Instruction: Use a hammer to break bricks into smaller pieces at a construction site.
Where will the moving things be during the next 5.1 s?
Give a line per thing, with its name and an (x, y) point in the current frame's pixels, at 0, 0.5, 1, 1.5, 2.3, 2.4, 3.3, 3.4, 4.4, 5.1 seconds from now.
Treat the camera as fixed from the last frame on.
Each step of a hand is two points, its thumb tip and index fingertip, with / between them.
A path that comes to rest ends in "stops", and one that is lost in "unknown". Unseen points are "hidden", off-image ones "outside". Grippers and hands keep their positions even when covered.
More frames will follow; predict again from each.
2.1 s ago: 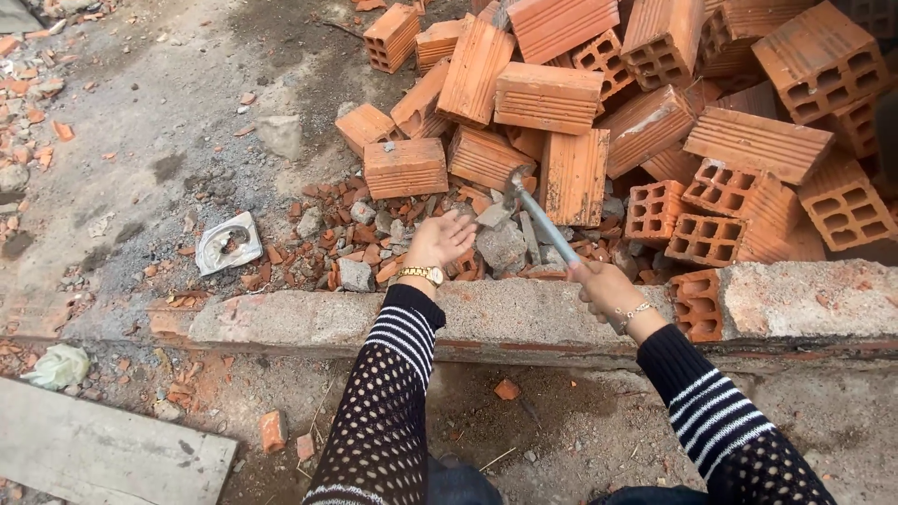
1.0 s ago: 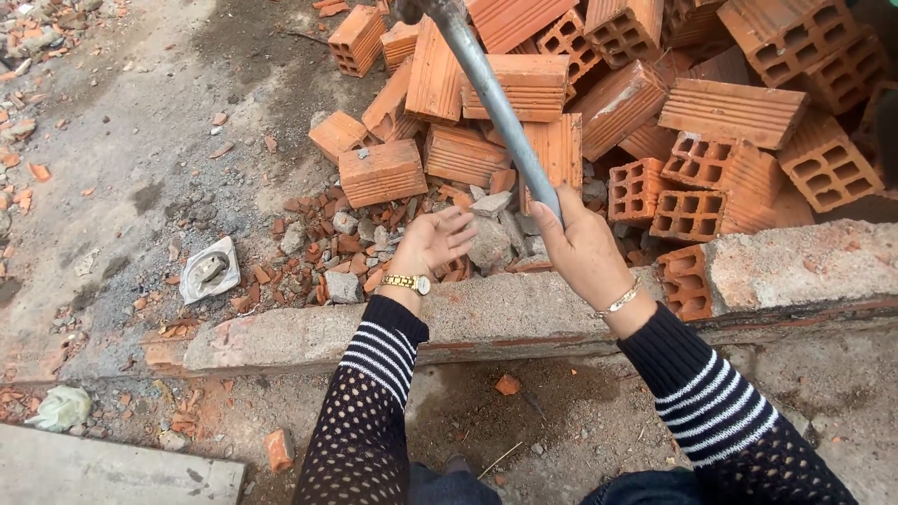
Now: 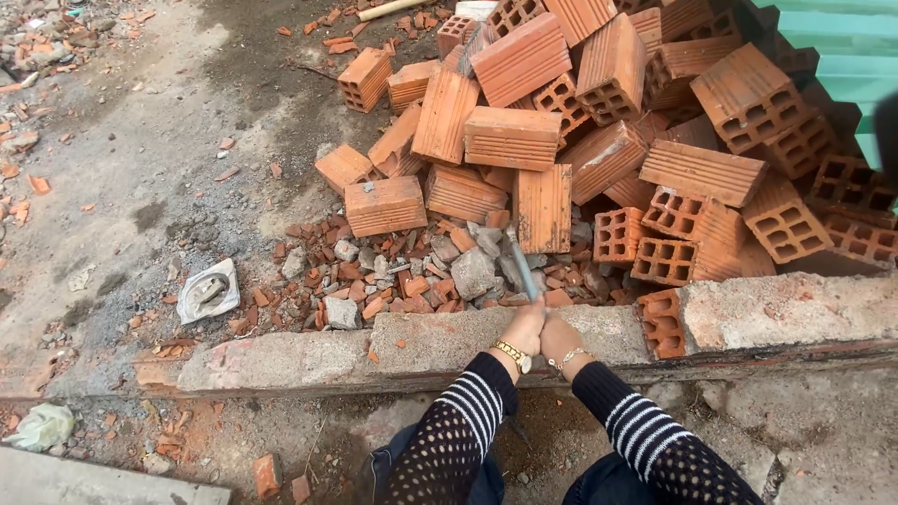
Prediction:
claw hammer with gray metal handle: (523, 269) (535, 193) (533, 215) (487, 239) (511, 274) (512, 275) (545, 238) (541, 242) (535, 264) (511, 271)
left hand: (545, 295)/(556, 309) (558, 253)/(569, 255) (543, 247)/(559, 273) (520, 249)/(507, 259) (452, 276)/(439, 277) (443, 280)/(441, 286) (453, 279)/(437, 282) (456, 277)/(437, 283) (469, 253)/(466, 241) (466, 226)/(482, 216)
right hand: (539, 271)/(535, 259) (555, 274)/(553, 271) (556, 283)/(562, 281) (517, 291)/(522, 303) (534, 296)/(540, 322) (535, 301)/(540, 328) (570, 279)/(562, 299) (564, 280)/(559, 301) (551, 307)/(562, 318) (522, 310)/(537, 317)

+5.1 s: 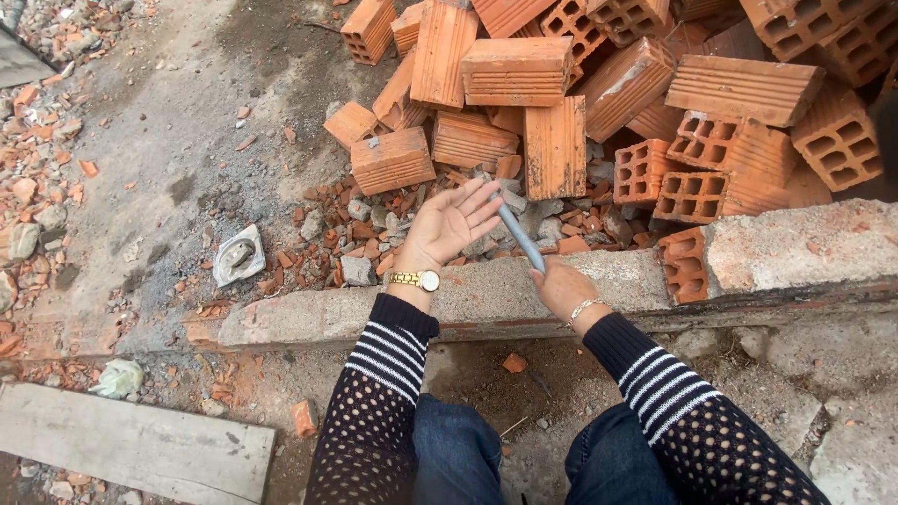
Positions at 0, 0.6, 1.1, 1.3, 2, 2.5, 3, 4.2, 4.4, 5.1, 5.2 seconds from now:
claw hammer with gray metal handle: (516, 231) (515, 238) (517, 233) (518, 229) (515, 224) (512, 221) (509, 218) (509, 217) (510, 217) (508, 210) (498, 158)
left hand: (461, 187)/(479, 174) (466, 210)/(490, 200) (470, 214)/(494, 205) (472, 213)/(497, 205) (496, 229)/(507, 229) (508, 233)/(512, 238) (522, 238)/(522, 243) (529, 243)/(525, 242) (528, 244)/(526, 243) (531, 235)/(529, 234) (542, 200)/(536, 195)
right hand: (529, 272)/(547, 278) (521, 271)/(540, 278) (529, 268)/(543, 280) (534, 267)/(543, 280) (533, 263)/(538, 278) (526, 266)/(535, 282) (519, 265)/(532, 279) (517, 263)/(530, 272) (516, 266)/(530, 274) (527, 255)/(535, 257) (541, 230)/(542, 226)

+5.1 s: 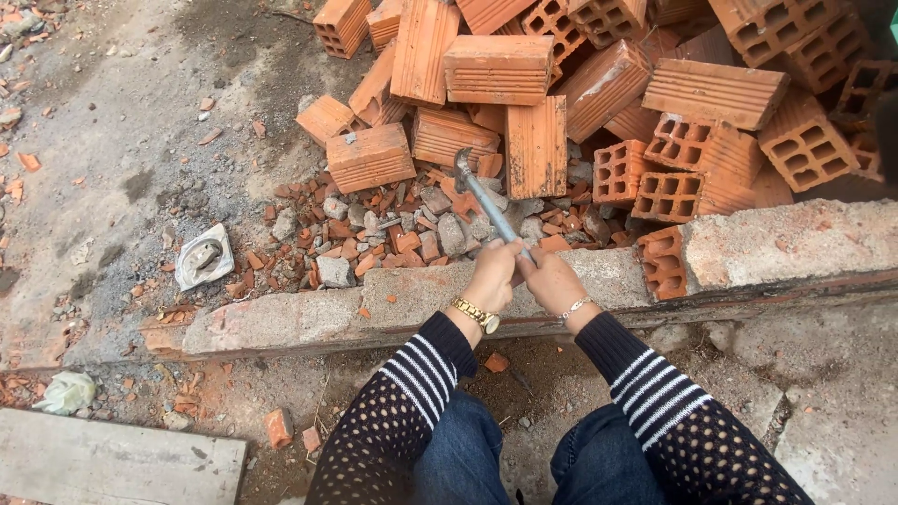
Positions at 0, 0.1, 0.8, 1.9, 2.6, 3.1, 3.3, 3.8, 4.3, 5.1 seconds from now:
claw hammer with gray metal handle: (494, 215) (486, 162) (484, 230) (502, 112) (523, 110) (494, 206) (479, 125) (504, 219) (493, 211) (515, 195)
left hand: (516, 239)/(513, 238) (530, 205)/(524, 200) (520, 230)/(519, 237) (541, 175)/(551, 151) (542, 191)/(568, 171) (519, 220)/(537, 223) (535, 194)/(553, 182) (529, 229)/(544, 240) (518, 224)/(528, 229) (542, 216)/(550, 222)
right hand: (515, 260)/(521, 262) (530, 235)/(529, 231) (526, 257)/(531, 254) (559, 219)/(566, 196) (554, 238)/(571, 206) (551, 267)/(555, 253) (565, 248)/(562, 212) (558, 276)/(561, 272) (536, 266)/(538, 240) (552, 265)/(555, 249)

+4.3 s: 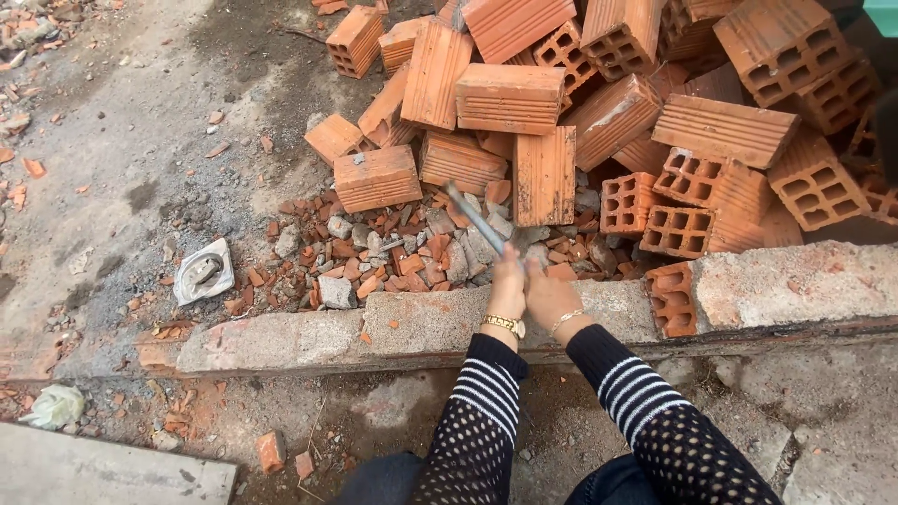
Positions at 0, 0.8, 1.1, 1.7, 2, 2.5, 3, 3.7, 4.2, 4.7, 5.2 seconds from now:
claw hammer with gray metal handle: (484, 229) (506, 213) (493, 217) (505, 247) (484, 192) (501, 219) (499, 170) (515, 194) (495, 253) (470, 194) (487, 164)
left hand: (508, 241)/(518, 246) (531, 234)/(539, 239) (527, 227)/(531, 243) (534, 252)/(530, 271) (522, 207)/(516, 214) (528, 235)/(521, 254) (536, 201)/(534, 202) (532, 201)/(522, 169) (527, 259)/(517, 279) (514, 237)/(515, 243) (528, 212)/(532, 211)
right hand: (525, 283)/(528, 258) (542, 282)/(545, 266) (535, 274)/(534, 257) (543, 306)/(544, 293) (533, 272)/(526, 236) (525, 289)/(530, 273) (551, 268)/(542, 232) (556, 297)/(555, 238) (541, 313)/(544, 287) (529, 299)/(526, 265) (551, 293)/(553, 242)

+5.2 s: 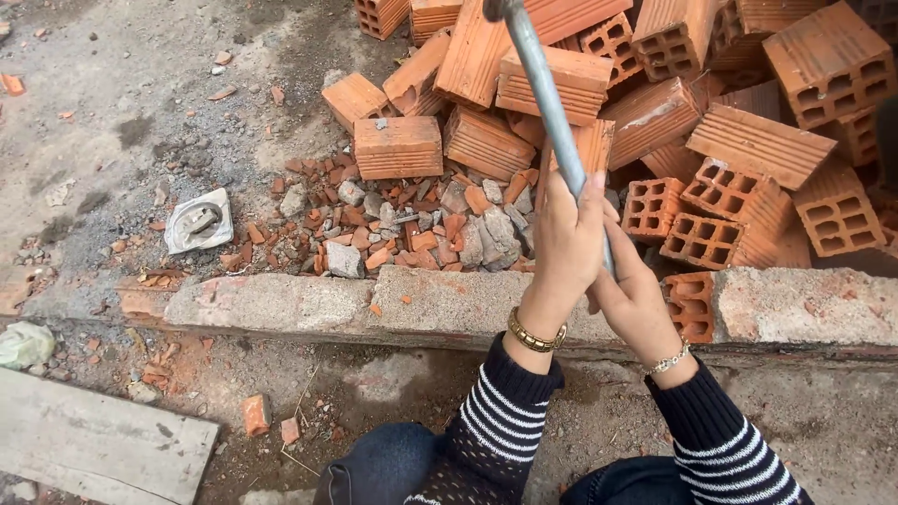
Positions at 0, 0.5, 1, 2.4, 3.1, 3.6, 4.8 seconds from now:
claw hammer with gray metal handle: (553, 119) (518, 224) (537, 237) (556, 240) (612, 169) (537, 196) (543, 279)
orange ribbed hollow brick: (558, 86) (558, 86) (558, 86) (512, 135) (451, 203) (455, 211) (454, 211)
left hand: (600, 169)/(591, 174) (552, 247)/(538, 265) (530, 145)/(550, 85) (523, 147)/(493, 104) (447, 221)/(460, 165) (472, 231)/(457, 190) (460, 224)/(458, 181)
right hand: (592, 262)/(599, 212) (543, 295)/(547, 303) (543, 274)/(535, 277) (555, 280)/(547, 282) (613, 223)/(608, 205) (544, 242)/(552, 219) (537, 302)/(549, 281)

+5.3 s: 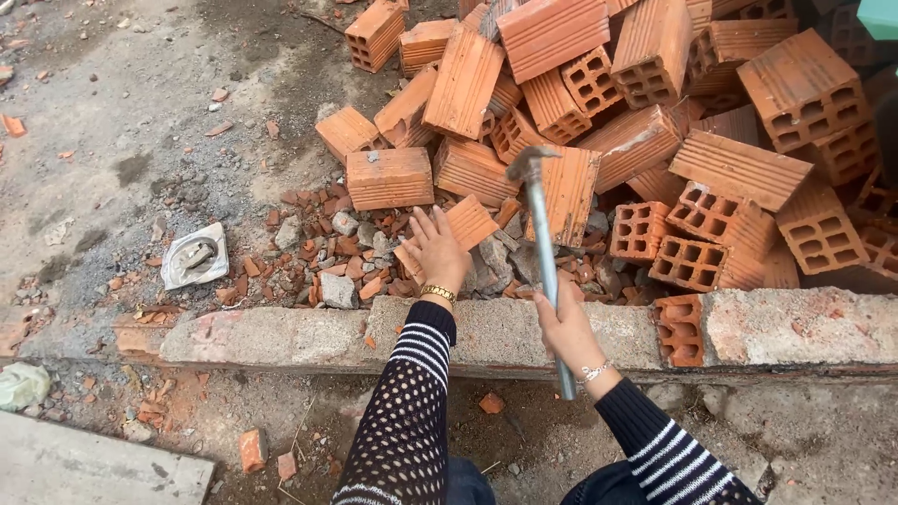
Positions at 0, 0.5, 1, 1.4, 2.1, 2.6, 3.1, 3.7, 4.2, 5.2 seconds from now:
claw hammer with gray metal handle: (546, 255) (557, 247) (553, 295) (625, 252) (587, 211) (557, 263) (601, 228) (562, 312) (557, 207) (493, 259)
orange ribbed hollow brick: (448, 238) (447, 231) (395, 230) (384, 239) stops
gray concrete chunk: (494, 258) (494, 258) (494, 258) (494, 258) (482, 235) (473, 232) (469, 230) (477, 320) (486, 258) (472, 252)
left hand: (463, 255)/(434, 207) (454, 256)/(422, 209) (395, 232)/(360, 201) (510, 287)/(530, 282) (467, 252)/(460, 239) (473, 259)/(452, 258) (457, 249)/(445, 256) (459, 341)/(448, 301) (474, 274)/(465, 238) (416, 253)/(421, 248)
right hand: (540, 292)/(547, 276) (556, 274)/(553, 267) (552, 299)/(549, 304) (615, 289)/(607, 273) (584, 259)/(572, 253) (563, 280)/(560, 290) (612, 277)/(597, 282) (578, 336)/(575, 355) (565, 252)/(560, 270) (512, 283)/(529, 288)

